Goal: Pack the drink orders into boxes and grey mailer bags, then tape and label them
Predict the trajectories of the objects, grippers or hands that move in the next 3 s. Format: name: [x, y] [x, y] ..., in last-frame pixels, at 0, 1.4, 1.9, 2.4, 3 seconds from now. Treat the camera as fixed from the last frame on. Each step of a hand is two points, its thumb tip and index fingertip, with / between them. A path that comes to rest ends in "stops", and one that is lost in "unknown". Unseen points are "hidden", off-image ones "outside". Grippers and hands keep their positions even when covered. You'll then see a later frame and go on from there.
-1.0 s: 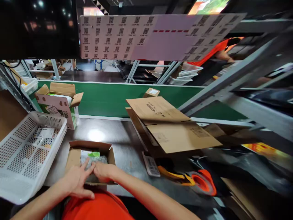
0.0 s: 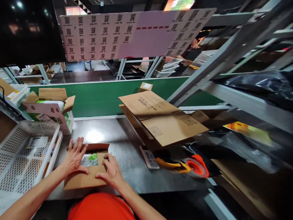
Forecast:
small brown cardboard box: [87, 167] hidden [107, 166] [105, 168] [96, 169]
orange tape dispenser: [197, 166] [197, 166] [171, 167] [135, 168] [119, 169]
right hand: [95, 176]/[100, 163] [165, 164]/[160, 163] unknown

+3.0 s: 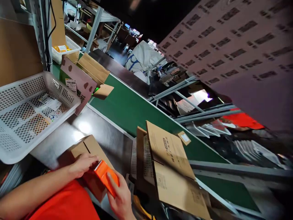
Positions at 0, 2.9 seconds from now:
small brown cardboard box: [89, 164] [90, 156]
orange tape dispenser: [105, 176] [111, 201]
left hand: [102, 157]/[100, 164] [97, 133]/[84, 136]
right hand: [112, 188]/[106, 172] [124, 219]/[120, 202]

